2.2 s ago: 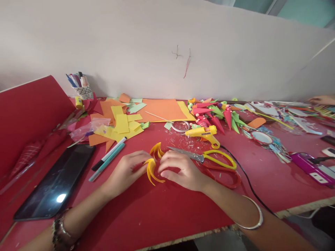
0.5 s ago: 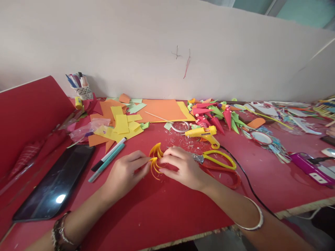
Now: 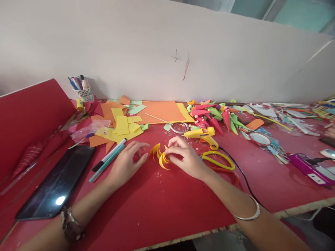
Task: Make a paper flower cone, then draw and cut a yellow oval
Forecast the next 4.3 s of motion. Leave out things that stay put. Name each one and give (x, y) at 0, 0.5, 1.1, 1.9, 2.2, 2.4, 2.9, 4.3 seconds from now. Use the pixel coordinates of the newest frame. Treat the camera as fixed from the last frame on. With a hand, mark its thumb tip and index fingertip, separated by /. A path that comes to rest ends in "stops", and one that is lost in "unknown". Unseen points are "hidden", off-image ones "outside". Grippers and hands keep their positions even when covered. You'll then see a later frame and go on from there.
yellow paper petal cluster: (164, 160) (166, 159) (162, 170) (158, 161) stops
yellow paper petal cluster: (155, 150) (156, 152) (153, 171) (145, 160) (139, 154) (140, 156) (148, 151) (152, 158)
yellow hot glue gun: (203, 135) (203, 135) (203, 135) (203, 135) (203, 135) (203, 135) (198, 123) (184, 148)
left hand: (147, 154)/(149, 148) (155, 150)/(158, 151) (155, 162)/(158, 166) (144, 154)/(145, 154) (139, 148)/(137, 149) (140, 150)/(139, 150) (142, 151)/(140, 157) (146, 156)/(142, 164)
right hand: (169, 156)/(165, 157) (172, 153)/(167, 154) (164, 167)/(162, 168) (166, 158)/(160, 156) (178, 146)/(174, 149) (206, 145)/(209, 148) (206, 132)/(203, 126) (182, 155)/(186, 160)

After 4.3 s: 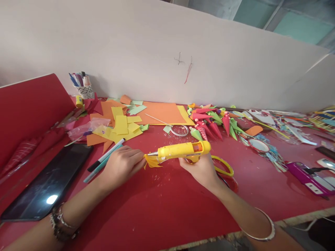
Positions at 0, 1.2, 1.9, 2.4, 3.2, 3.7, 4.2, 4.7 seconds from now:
yellow hot glue gun: (184, 151) (183, 149) (184, 148) (184, 147) (192, 143) (186, 147) stops
right hand: (181, 158)/(185, 163) (187, 159)/(193, 164) (189, 158)/(195, 163) (189, 157)/(195, 162) (184, 153)/(190, 155) (185, 156)/(191, 162) (189, 157)/(195, 162) (190, 156)/(192, 159)

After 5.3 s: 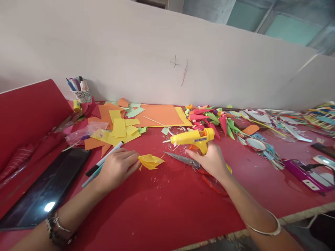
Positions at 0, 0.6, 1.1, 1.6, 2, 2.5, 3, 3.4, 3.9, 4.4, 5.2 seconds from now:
yellow paper petal cluster: (147, 161) (149, 163) (147, 162) (140, 153) (132, 150) (136, 165) (138, 168) (142, 168) (141, 167) (141, 169) (144, 171)
yellow hot glue gun: (193, 138) (181, 149) (190, 138) (195, 138) stops
left hand: (139, 159)/(136, 167) (141, 162)/(140, 166) (140, 160)/(137, 169) (134, 152)/(130, 163) (128, 147)/(128, 155) (135, 158)/(137, 163) (137, 161)/(139, 167) (141, 161)/(145, 165) (140, 159)/(144, 162) (141, 161)/(144, 164) (145, 163)/(149, 165)
right hand: (187, 150)/(194, 149) (185, 158)/(189, 161) (196, 147)/(196, 147) (194, 148)/(197, 141) (204, 143)/(212, 127) (157, 164)/(156, 156) (160, 162)/(158, 162) (166, 163)/(160, 167) (160, 170)/(158, 172) (158, 167)/(157, 168) (159, 170)/(158, 172)

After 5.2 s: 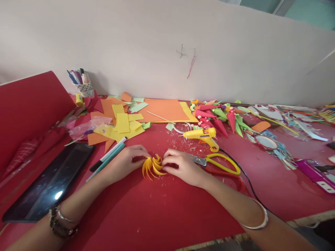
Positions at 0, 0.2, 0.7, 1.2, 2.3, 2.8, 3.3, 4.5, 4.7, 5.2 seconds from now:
yellow paper petal cluster: (148, 167) (149, 168) (149, 168) (150, 167) (151, 169) (152, 170) (152, 172) (153, 172) stops
left hand: (149, 159)/(153, 162) (150, 160)/(154, 163) (150, 160)/(156, 162) (147, 162)/(147, 161) (151, 163)/(153, 165) (152, 164)/(154, 167) (152, 166)/(152, 170) (152, 168)/(152, 170) (153, 166)/(154, 167) (152, 168)/(152, 171)
right hand: (164, 167)/(162, 169) (164, 167)/(161, 170) (164, 168)/(161, 171) (164, 163)/(161, 161) (160, 168)/(159, 169) (162, 167)/(161, 170) (163, 167)/(163, 170) (164, 167)/(164, 172) (161, 169)/(161, 169) (163, 168)/(163, 173)

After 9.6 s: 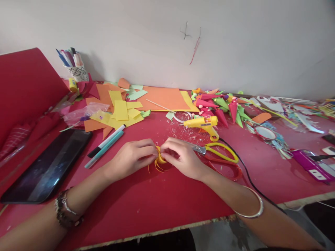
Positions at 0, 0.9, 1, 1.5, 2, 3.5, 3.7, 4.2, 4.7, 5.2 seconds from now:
yellow paper petal cluster: (161, 157) (160, 157) (160, 157) (161, 157) (160, 160) (162, 148) (162, 147) (165, 147) stops
yellow paper petal cluster: (157, 161) (157, 161) (157, 161) (157, 161) (156, 164) (158, 151) (157, 152) (160, 148) stops
left hand: (155, 156)/(156, 160) (154, 158)/(154, 158) (155, 159)/(155, 158) (155, 159)/(155, 159) (156, 159)/(151, 163) (147, 149)/(156, 136) (147, 147)/(152, 145) (158, 154)/(154, 150) (160, 159)/(156, 147) (157, 158)/(157, 145)
right hand: (162, 154)/(162, 156) (164, 158)/(165, 158) (163, 160)/(163, 160) (165, 156)/(166, 162) (162, 160)/(165, 164) (168, 151)/(165, 152) (167, 150)/(166, 151) (165, 152)/(169, 156) stops

